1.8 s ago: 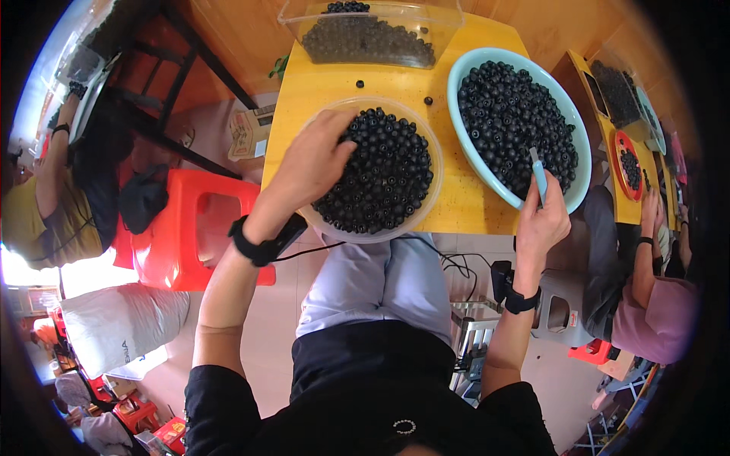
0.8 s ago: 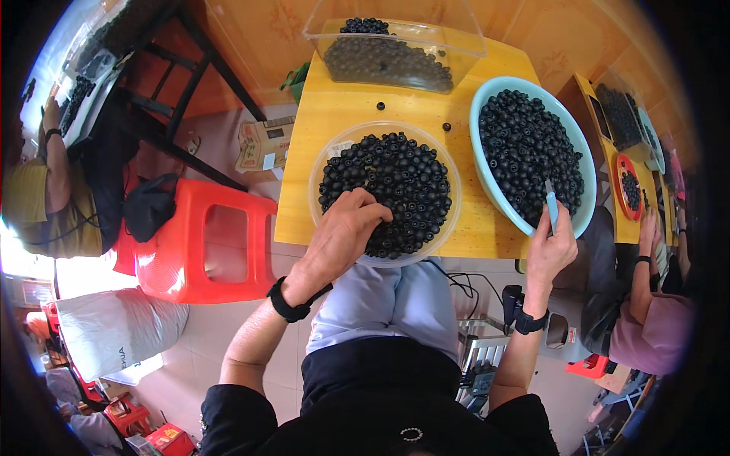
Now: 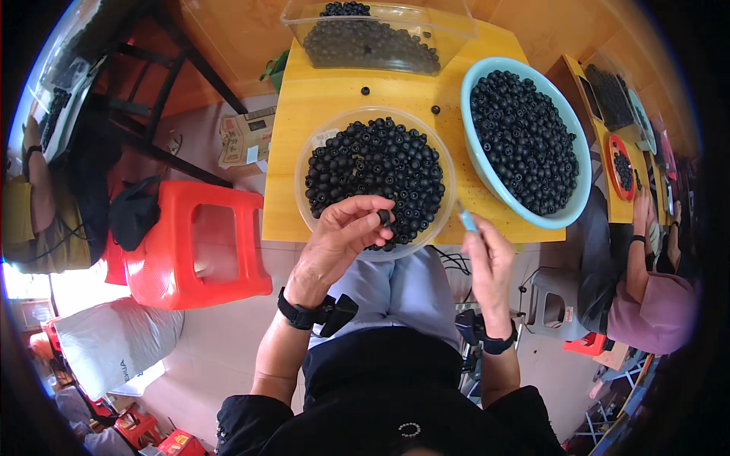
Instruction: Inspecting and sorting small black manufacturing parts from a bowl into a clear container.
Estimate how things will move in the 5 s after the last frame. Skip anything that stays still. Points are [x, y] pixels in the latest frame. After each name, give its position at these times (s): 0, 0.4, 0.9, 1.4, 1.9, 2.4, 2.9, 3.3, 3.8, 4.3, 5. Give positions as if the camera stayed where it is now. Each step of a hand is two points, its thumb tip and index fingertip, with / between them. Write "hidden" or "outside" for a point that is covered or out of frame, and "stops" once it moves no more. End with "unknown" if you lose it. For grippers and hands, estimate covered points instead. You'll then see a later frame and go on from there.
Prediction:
small knife with light blue handle: [468, 221] [442, 231] [423, 238] [423, 240] [440, 226] [445, 247] [466, 254] [597, 177] [493, 235] [413, 245] [436, 215]
small black bead: [383, 215] [394, 216] [402, 222] [402, 226] [394, 234] [415, 262] [438, 259] hidden hidden hidden hidden
small black bead: hidden hidden hidden hidden hidden hidden hidden hidden [379, 207] [391, 224] [392, 251]
left hand: [374, 218]/[387, 203] [386, 216]/[396, 200] [393, 220]/[398, 210] [393, 223]/[395, 217] [384, 232]/[386, 226] [409, 262]/[406, 248] [403, 252]/[402, 242] [359, 214]/[362, 201] [372, 206]/[377, 195] [380, 224]/[389, 211] [381, 247]/[389, 237]
right hand: [471, 234]/[468, 219] [440, 240]/[439, 227] [423, 249]/[426, 230] [424, 251]/[425, 230] [443, 234]/[439, 218] [419, 264]/[419, 253] [440, 270]/[441, 254] [571, 172]/[580, 156] [472, 239]/[474, 224] [411, 255]/[414, 239] [437, 225]/[442, 212]

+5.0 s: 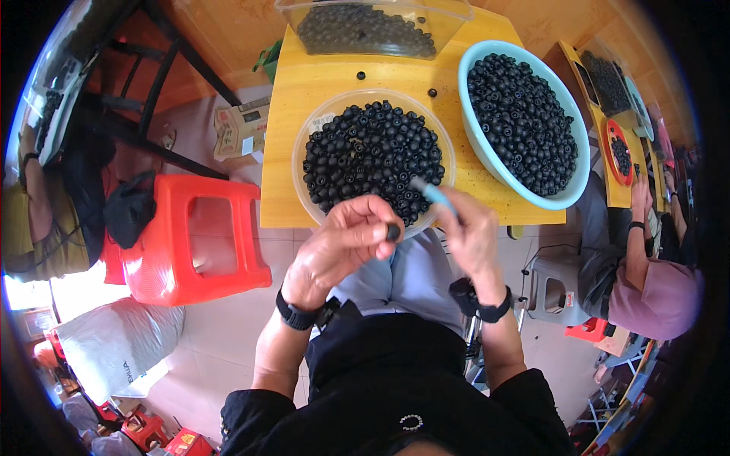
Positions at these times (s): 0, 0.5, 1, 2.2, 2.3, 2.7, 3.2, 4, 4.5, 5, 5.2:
small knife with light blue handle: [435, 196] [430, 222] [445, 237] [517, 199] [500, 204] [441, 219] [403, 231] [408, 229] [409, 232] [436, 209] [411, 229]
small black bead: [392, 231] [407, 231] [422, 250] hidden hidden hidden hidden hidden hidden hidden hidden
small black bead: hidden hidden hidden hidden hidden [374, 202] [379, 206] [387, 212] [387, 217] [381, 216] [379, 217]
left hand: [381, 228]/[389, 218] [398, 226]/[396, 216] [416, 249]/[412, 236] [350, 205]/[359, 190] [350, 200]/[355, 184] [359, 194]/[369, 187] [366, 204]/[373, 189] [371, 207]/[379, 197] [372, 214]/[380, 203] [367, 215]/[374, 203] [365, 213]/[373, 202]
right hand: [436, 206]/[441, 193] [408, 242]/[411, 214] [418, 261]/[421, 247] [491, 211]/[492, 198] [476, 214]/[477, 202] [425, 230]/[424, 219] [403, 243]/[406, 224] [408, 241]/[414, 220] [407, 243]/[413, 222] [433, 217]/[434, 204] [413, 240]/[416, 221]

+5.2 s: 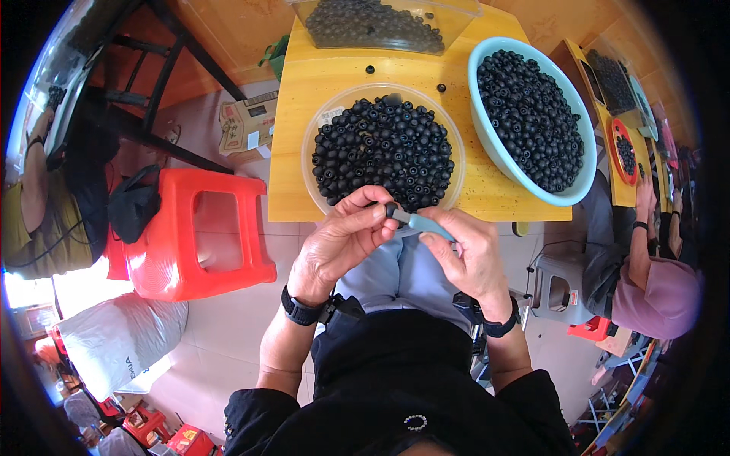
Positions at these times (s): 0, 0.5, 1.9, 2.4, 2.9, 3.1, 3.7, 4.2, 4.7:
small knife with light blue handle: [422, 223] [416, 228] [579, 154] [524, 199] [500, 207] [496, 208] [430, 216] [419, 217] [422, 217]
left hand: [376, 207]/[384, 196] [380, 211]/[388, 200] [382, 241]/[380, 226] [388, 223]/[387, 209] [391, 218]/[394, 208] [393, 210]/[397, 202] [383, 198]/[391, 183] [385, 200]/[393, 190] [387, 205]/[390, 197]
right hand: [424, 234]/[427, 215] [415, 240]/[420, 219] [564, 158]/[567, 145] [508, 203]/[510, 192] [486, 212]/[489, 202] [481, 213]/[484, 203] [427, 227]/[427, 210] stops

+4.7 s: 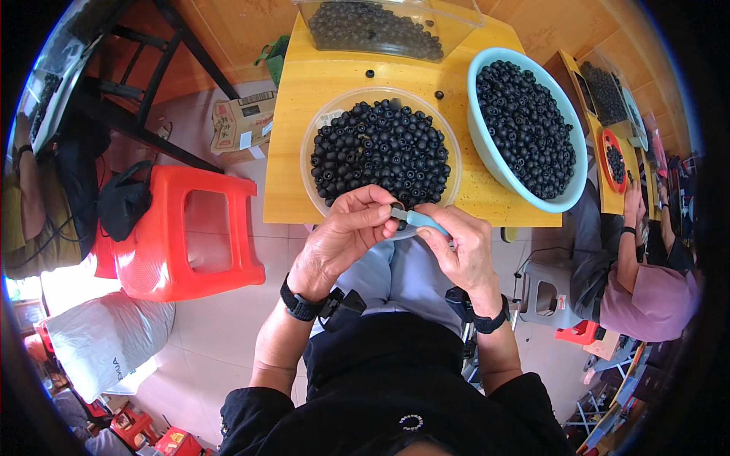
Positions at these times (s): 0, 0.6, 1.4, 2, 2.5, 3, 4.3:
small knife with light blue handle: [420, 220] [438, 219] [571, 196] [494, 216] [480, 217] [430, 223] [424, 226]
small black bead: [397, 209] [408, 222] hidden hidden hidden hidden hidden
left hand: [386, 208]/[390, 200] [398, 222]/[398, 209] [370, 198]/[370, 191] [413, 211]/[411, 198] [404, 201]/[408, 192] [393, 200]/[401, 185] [390, 210]/[395, 199]
right hand: [419, 229]/[423, 212] [420, 236]/[426, 212] [558, 197]/[567, 186] [483, 220]/[488, 209] [472, 220]/[477, 211] [428, 232]/[431, 216] [421, 234]/[427, 221]

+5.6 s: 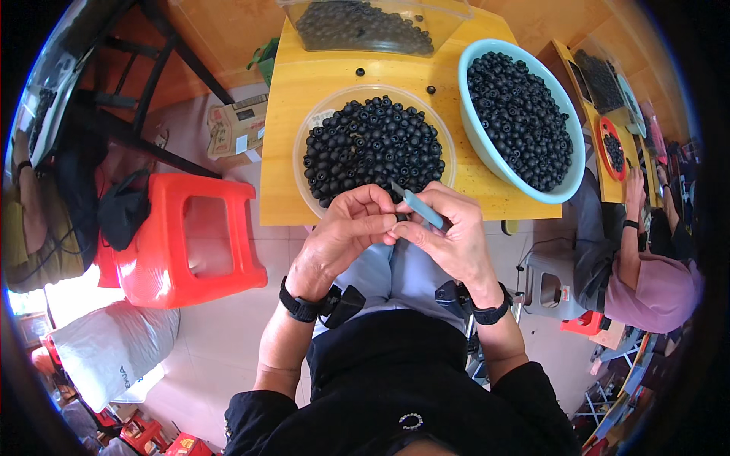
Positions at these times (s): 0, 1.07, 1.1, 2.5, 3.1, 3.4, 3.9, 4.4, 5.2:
small knife with light blue handle: [419, 206] [547, 166] [546, 165] [416, 223] [413, 217] [413, 217] [436, 198] [406, 225] [409, 235]
left hand: [392, 218]/[388, 209] [311, 171]/[312, 158] [313, 172]/[314, 158] [378, 202]/[385, 189] [378, 203]/[385, 192] [376, 201]/[384, 192] [374, 212]/[375, 199] [373, 207]/[374, 197] [395, 227]/[390, 209]
right hand: [400, 227]/[403, 209] [537, 169]/[548, 155] [537, 169]/[548, 155] [418, 231]/[420, 212] [411, 227]/[415, 210] [411, 226]/[416, 209] [437, 204]/[435, 193] [405, 236]/[410, 216] [402, 250]/[403, 222]

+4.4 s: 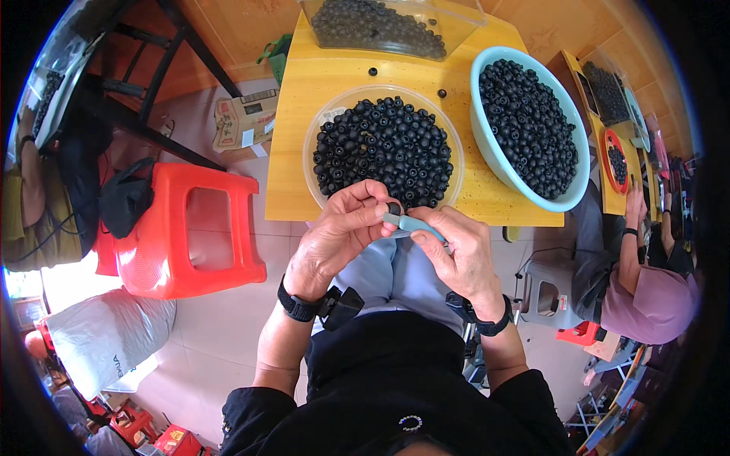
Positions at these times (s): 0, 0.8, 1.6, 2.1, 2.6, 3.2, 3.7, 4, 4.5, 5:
small knife with light blue handle: [413, 226] [416, 235] [542, 171] [542, 171] [443, 218] [429, 223] [426, 220] [447, 187] [430, 214] [492, 147]
small black bead: hidden hidden hidden hidden [406, 204] [405, 206] [404, 208] [400, 232] [411, 221] hidden
left hand: [382, 206]/[383, 196] [402, 227]/[398, 209] [352, 218]/[354, 201] [356, 212]/[356, 200] [398, 206]/[406, 189] [394, 204]/[400, 192] [392, 208]/[396, 201] [388, 223]/[391, 216] [404, 216]/[398, 203] [385, 199]/[381, 191]
right hand: [412, 236]/[417, 217] [408, 250]/[411, 222] [537, 175]/[545, 160] [537, 176]/[546, 163] [447, 225]/[445, 210] [429, 232]/[430, 214] [430, 230]/[429, 214] [454, 195]/[454, 186] [413, 235]/[415, 208] [477, 161]/[481, 155]

